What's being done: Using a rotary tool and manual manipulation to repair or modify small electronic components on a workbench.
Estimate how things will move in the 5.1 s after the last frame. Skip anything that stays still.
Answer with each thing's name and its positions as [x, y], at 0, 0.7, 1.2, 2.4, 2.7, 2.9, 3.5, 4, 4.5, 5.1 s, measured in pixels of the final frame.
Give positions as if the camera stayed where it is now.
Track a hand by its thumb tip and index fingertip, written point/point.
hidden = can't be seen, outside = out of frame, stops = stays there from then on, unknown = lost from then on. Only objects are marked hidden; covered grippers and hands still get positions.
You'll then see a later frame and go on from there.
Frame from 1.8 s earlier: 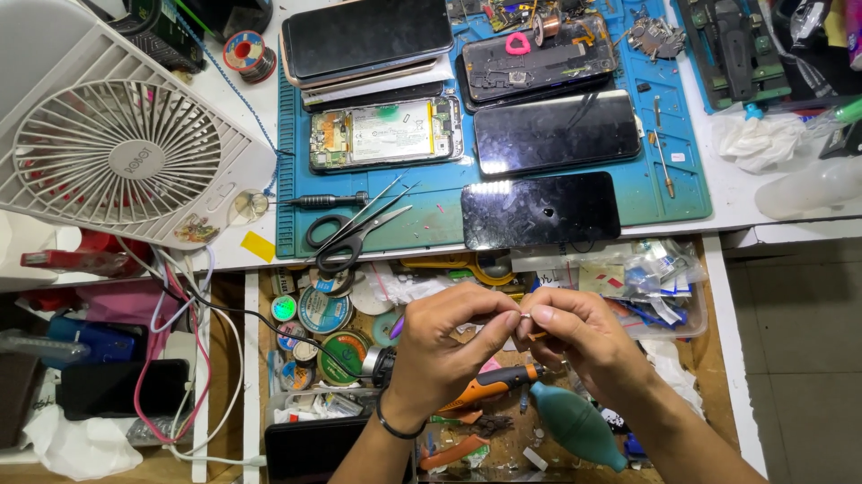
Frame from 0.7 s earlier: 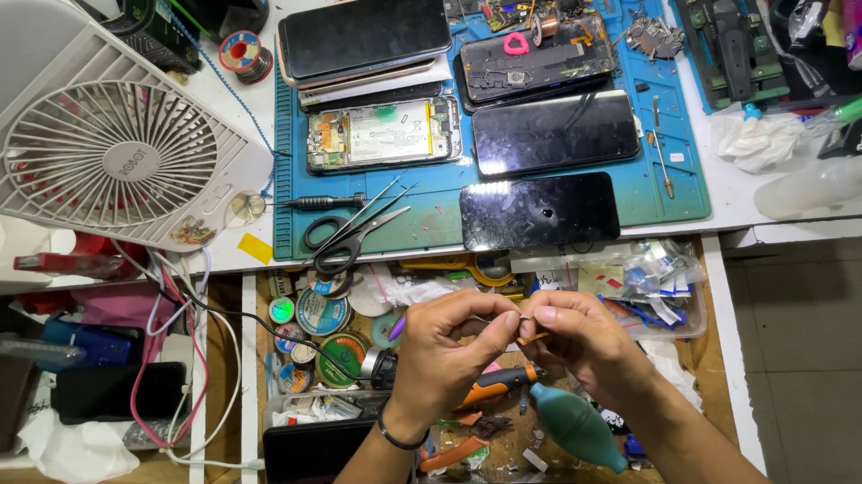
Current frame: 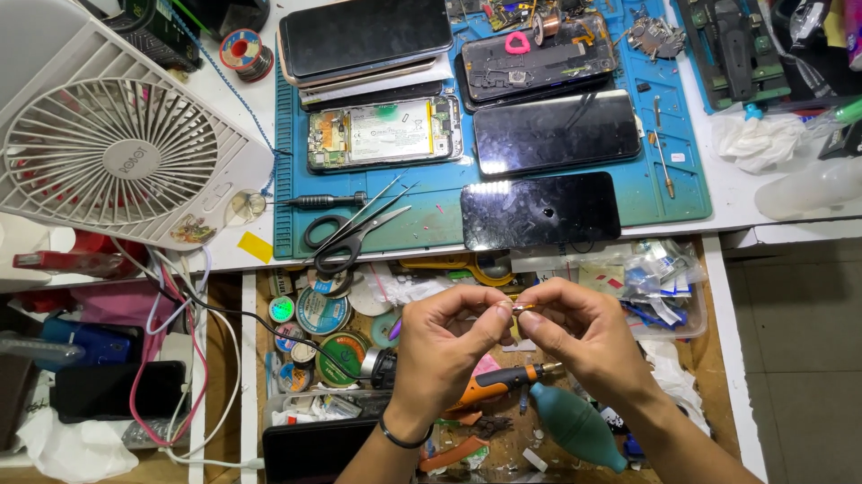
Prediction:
small orange flex cable: [521, 308] [530, 304] [523, 312] [528, 295] [530, 295] [531, 295] [541, 289] [540, 287] [532, 293] [526, 303]
right hand: [521, 320]/[514, 314] [532, 318]/[521, 319] [526, 318]/[521, 326] [528, 309]/[529, 324] [526, 310]/[528, 327] [529, 308]/[526, 328] [532, 309]/[522, 328] stops

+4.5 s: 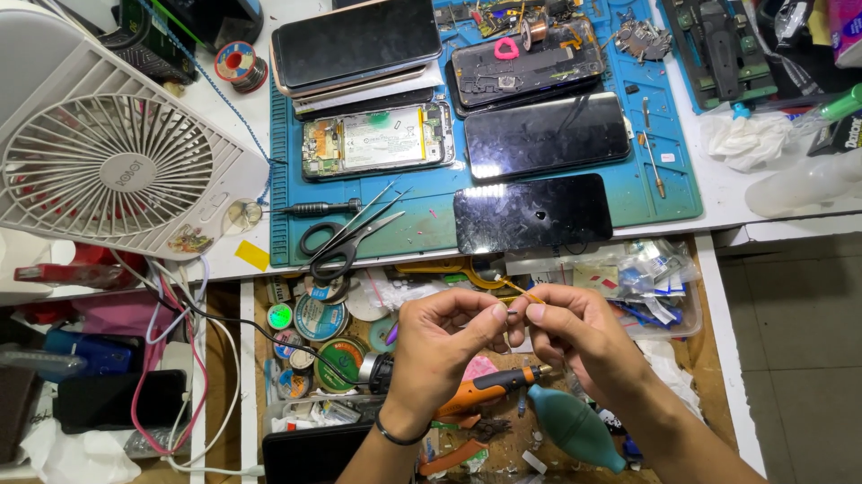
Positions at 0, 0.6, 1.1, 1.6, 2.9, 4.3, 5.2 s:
left hand: [506, 310]/[508, 314] [511, 316]/[513, 320] [515, 321]/[517, 323] [516, 326]/[515, 323] [515, 323]/[517, 317] [444, 281]/[452, 263] [367, 219]/[363, 198]
right hand: [530, 311]/[512, 321] [530, 312]/[513, 324] [531, 311]/[517, 326] [530, 318]/[517, 328] [521, 317]/[520, 330] [523, 308]/[522, 319] [535, 286]/[527, 292]

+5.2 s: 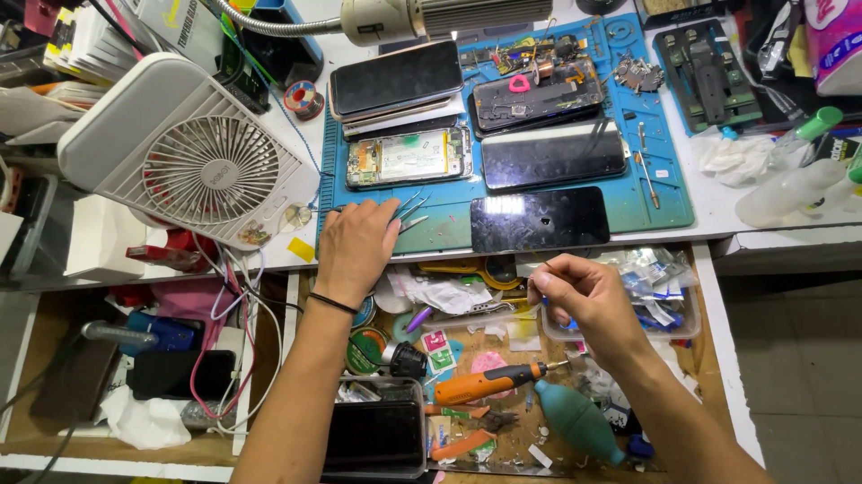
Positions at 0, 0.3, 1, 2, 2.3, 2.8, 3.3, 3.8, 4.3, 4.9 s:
small orange flex cable: [539, 276] [545, 265] [541, 269] [525, 279] [525, 280] [516, 289] [506, 295] [510, 306] [515, 292] [524, 287]
metal tweezers: [403, 212] [391, 202] [480, 269] [466, 258] [466, 258] [433, 285] [459, 299] [447, 297] [448, 294] [437, 291]
left hand: [397, 222]/[395, 206] [376, 222]/[384, 198] [465, 292]/[471, 271] [456, 287]/[469, 277] [455, 287]/[468, 276] [471, 311]/[459, 284] [503, 313]/[504, 304] [501, 309]/[501, 303] [502, 311]/[499, 305] [489, 301]/[487, 294]
right hand: [535, 276]/[529, 282] [535, 274]/[530, 283] [533, 281]/[533, 297] [524, 295]/[523, 309] [524, 296]/[523, 310] [520, 298]/[522, 312] [509, 310]/[503, 319] [512, 319]/[511, 312] [515, 312]/[515, 309] [528, 305]/[545, 312]

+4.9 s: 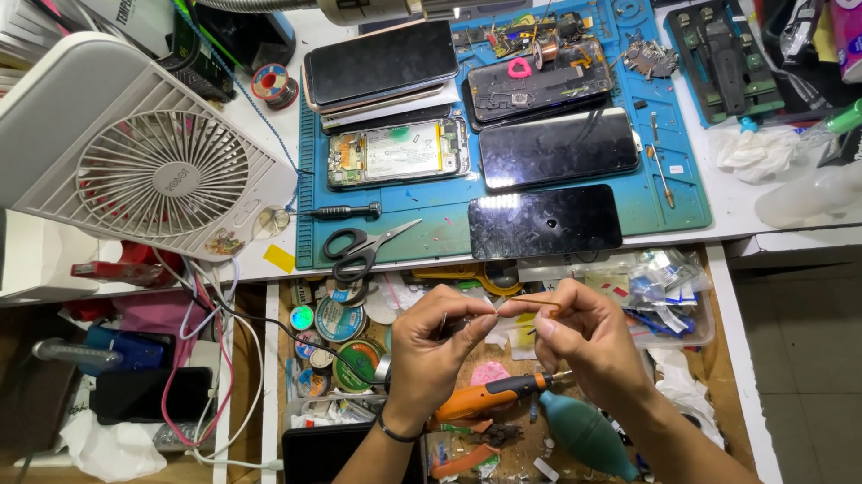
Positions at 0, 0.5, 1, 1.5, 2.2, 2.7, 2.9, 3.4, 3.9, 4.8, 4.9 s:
small orange flex cable: [533, 302] [535, 323] [534, 337] [531, 341] [530, 308] [515, 317] [510, 319] [513, 316] stops
metal tweezers: [444, 328] [440, 324] [436, 330] [424, 320] [446, 335] [448, 343] [455, 348] [472, 351] [471, 350] [470, 342] [467, 340]
left hand: [496, 320]/[492, 311] [489, 317]/[485, 306] [480, 308]/[477, 301] [475, 308]/[475, 304] [503, 327]/[502, 320] [506, 330]/[504, 320] [504, 324]/[502, 314] [499, 330]/[509, 319] [506, 332]/[512, 324] stops
right hand: [538, 321]/[556, 328] [530, 334]/[546, 344] [525, 348]/[536, 348] [525, 346]/[536, 350] [529, 317]/[547, 317] [526, 328]/[518, 318] [513, 329]/[504, 312] [516, 330]/[505, 331] [515, 327]/[508, 338] [520, 323]/[510, 335] [524, 321]/[510, 337]

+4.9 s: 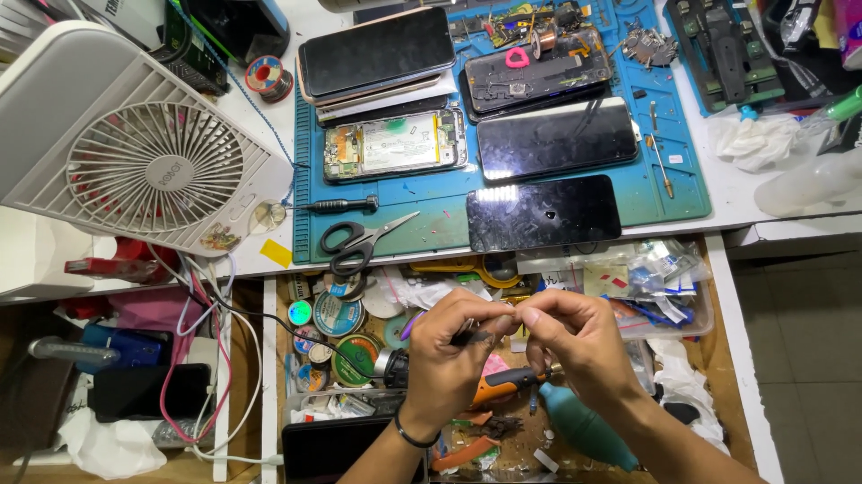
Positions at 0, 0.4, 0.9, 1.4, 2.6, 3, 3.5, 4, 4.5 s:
metal tweezers: [466, 332] [467, 333] [456, 319] [453, 313] [457, 324] [458, 324] [452, 324] [458, 321] [457, 317]
right hand: [523, 312]/[509, 329] [519, 317]/[512, 329] [523, 311]/[511, 325] [506, 337]/[511, 328] [518, 324]/[518, 325] stops

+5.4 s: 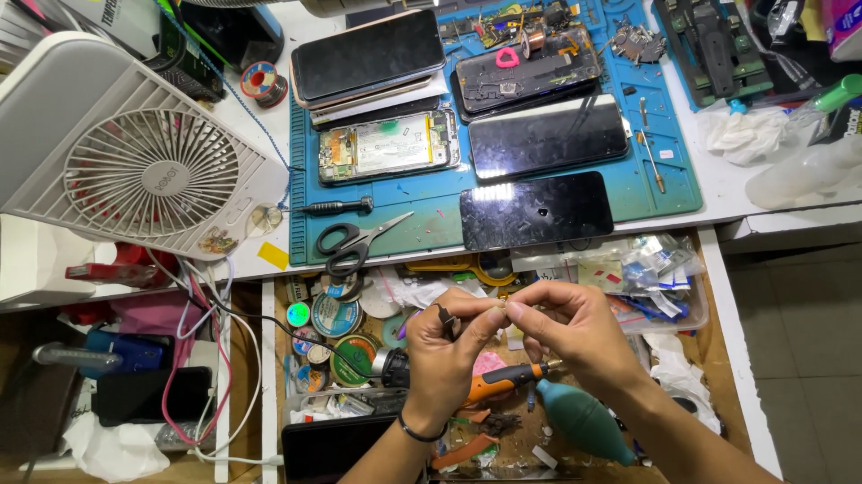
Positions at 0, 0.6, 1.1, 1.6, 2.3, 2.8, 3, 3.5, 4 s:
small orange flex cable: [502, 304] [520, 289] [516, 292] [512, 297] stops
metal tweezers: [446, 321] [453, 304] [479, 305] stops
left hand: [501, 312]/[503, 310] [458, 307]/[464, 272] [470, 322]/[468, 297] [461, 314]/[465, 302] stops
right hand: [507, 312]/[504, 319] [529, 287]/[521, 295] [527, 294]/[523, 297] [519, 302]/[515, 306] stops

